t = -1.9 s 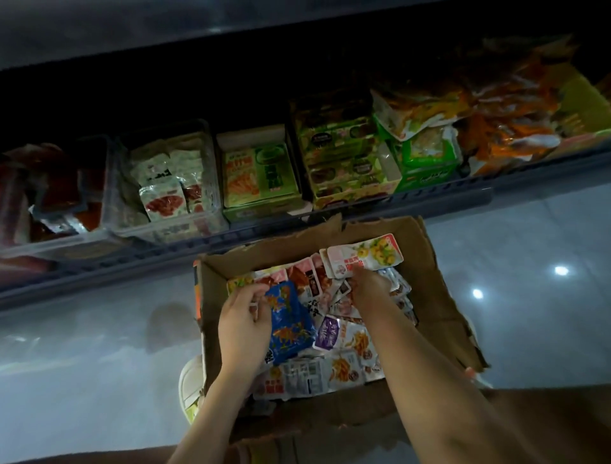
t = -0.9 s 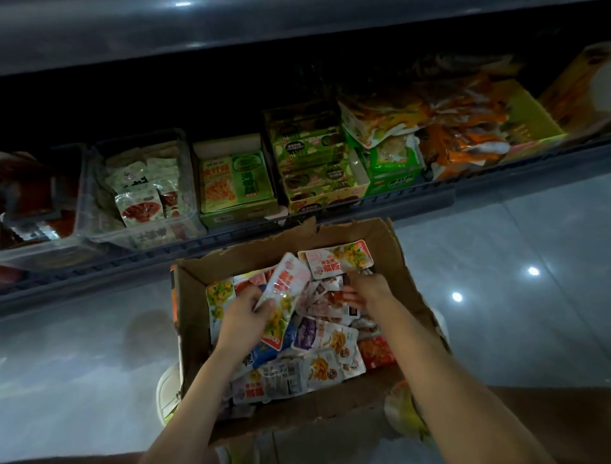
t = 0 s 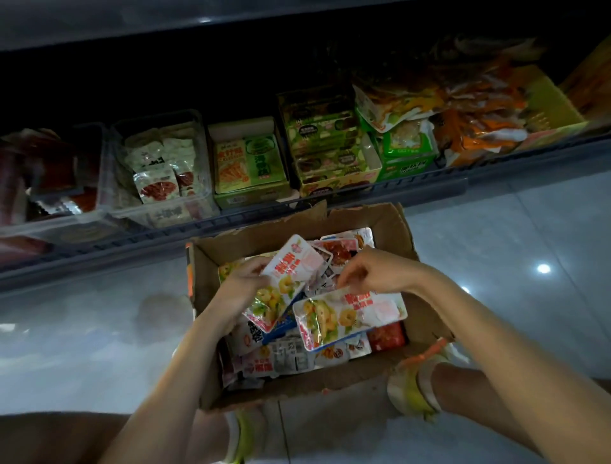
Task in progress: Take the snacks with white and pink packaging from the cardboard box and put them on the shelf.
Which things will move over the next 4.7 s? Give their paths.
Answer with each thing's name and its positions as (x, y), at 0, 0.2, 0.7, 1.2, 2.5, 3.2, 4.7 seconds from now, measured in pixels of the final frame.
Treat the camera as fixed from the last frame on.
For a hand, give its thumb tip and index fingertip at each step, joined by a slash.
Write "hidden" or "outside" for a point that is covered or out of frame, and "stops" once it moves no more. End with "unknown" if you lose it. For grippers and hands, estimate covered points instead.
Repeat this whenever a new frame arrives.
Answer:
white and pink vegetable snack packet: (284, 282) (293, 284) (265, 265) (212, 267) outside hidden hidden
white and pink vegetable snack packet: (347, 315) (327, 305) (288, 272) (232, 267) outside outside outside
blue konjac snack packet: hidden (347, 313) (322, 259) (375, 278) outside hidden outside
left hand: (274, 277)/(282, 264) (302, 272)/(306, 273) (274, 277)/(276, 271) (223, 274)/(226, 263) outside outside outside
right hand: (350, 289)/(336, 288) (326, 277)/(318, 270) (344, 248)/(341, 247) (400, 245)/(396, 251) outside outside outside

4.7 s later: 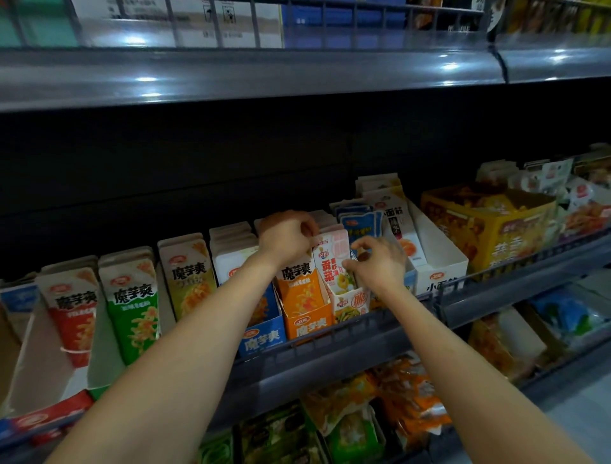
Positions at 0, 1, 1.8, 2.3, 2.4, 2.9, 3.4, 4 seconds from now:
left hand: (320, 236)/(318, 231) outside outside outside outside outside outside outside
right hand: (342, 256)/(354, 243) outside outside outside outside outside outside outside

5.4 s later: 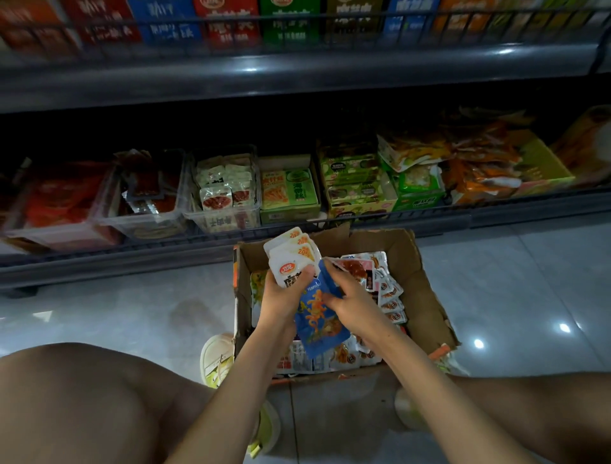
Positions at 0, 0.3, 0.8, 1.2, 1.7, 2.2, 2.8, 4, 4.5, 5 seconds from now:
blue konjac snack packet: (300, 277) (318, 216) outside outside outside outside outside hidden hidden hidden
blue konjac snack packet: (309, 298) (329, 242) (439, 2) outside outside outside outside outside outside outside
left hand: (316, 265)/(301, 259) (330, 184)/(315, 185) (417, 1)/outside outside outside outside outside outside outside outside
right hand: (317, 289)/(316, 257) (333, 229)/(344, 189) (436, 28)/outside outside outside outside outside outside outside outside

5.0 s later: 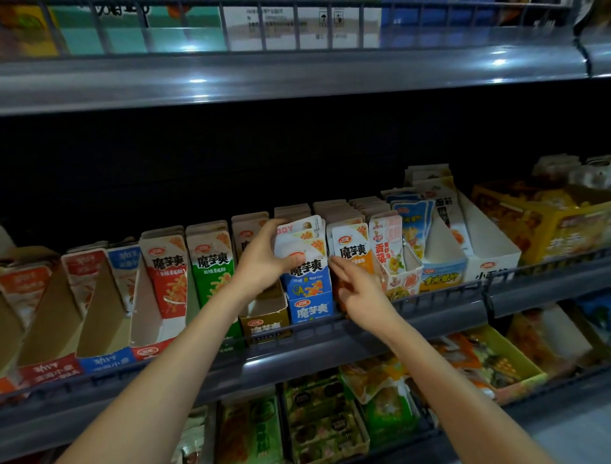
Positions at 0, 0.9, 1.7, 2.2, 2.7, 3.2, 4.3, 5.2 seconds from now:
white and pink pork trotter snack packet: (300, 232) (305, 239) (329, 225) (391, 234) (287, 305) outside outside outside
left hand: (304, 255)/(289, 222) (301, 253)/(294, 233) (294, 254)/(279, 233) (295, 247)/(287, 249) (248, 275)/(253, 276) outside outside outside
right hand: (344, 291)/(332, 253) (331, 249)/(325, 249) (363, 228)/(353, 224) (425, 228)/(420, 227) (329, 287)/(317, 287) outside outside outside

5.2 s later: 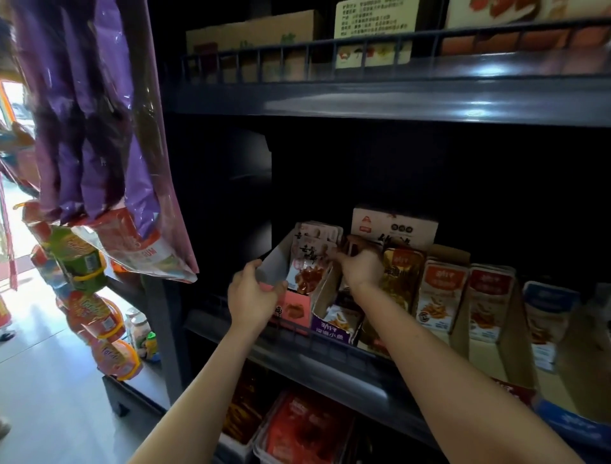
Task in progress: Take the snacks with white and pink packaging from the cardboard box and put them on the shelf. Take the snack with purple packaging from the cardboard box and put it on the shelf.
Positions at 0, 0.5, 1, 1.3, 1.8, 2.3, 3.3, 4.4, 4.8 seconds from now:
left hand: (287, 279)/(257, 259) (390, 337)/(387, 327) outside outside outside outside outside outside outside
right hand: (333, 246)/(342, 243) (483, 370)/(482, 363) outside outside outside outside outside outside outside

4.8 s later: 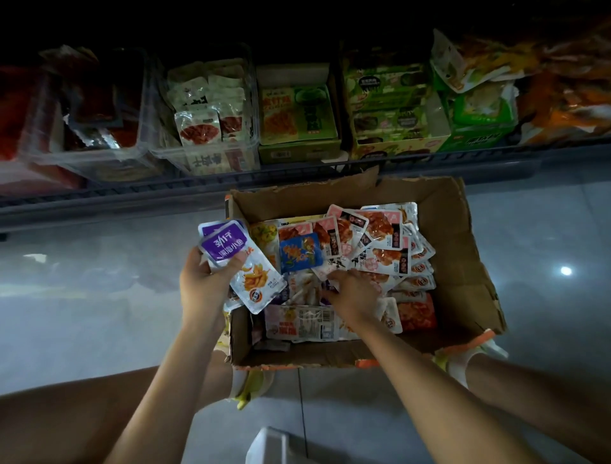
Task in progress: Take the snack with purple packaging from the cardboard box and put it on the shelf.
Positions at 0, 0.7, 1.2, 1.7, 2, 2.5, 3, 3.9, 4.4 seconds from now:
purple and white fish snack packet: (224, 260) (202, 256) hidden hidden hidden hidden hidden hidden hidden
purple and white fish snack packet: (243, 266) (226, 263) (276, 291) (290, 249) (375, 56) hidden hidden hidden hidden
purple and white fish snack packet: hidden (298, 293) (311, 277) (324, 251) (439, 109) hidden hidden hidden hidden
left hand: (245, 255)/(226, 243) (225, 251)/(205, 240) (284, 261)/(287, 249) (322, 218)/(317, 203) (462, 41)/outside unknown
right hand: (321, 286)/(326, 279) (307, 287)/(312, 288) (316, 273)/(318, 278) (325, 252)/(336, 200) (453, 97)/outside unknown

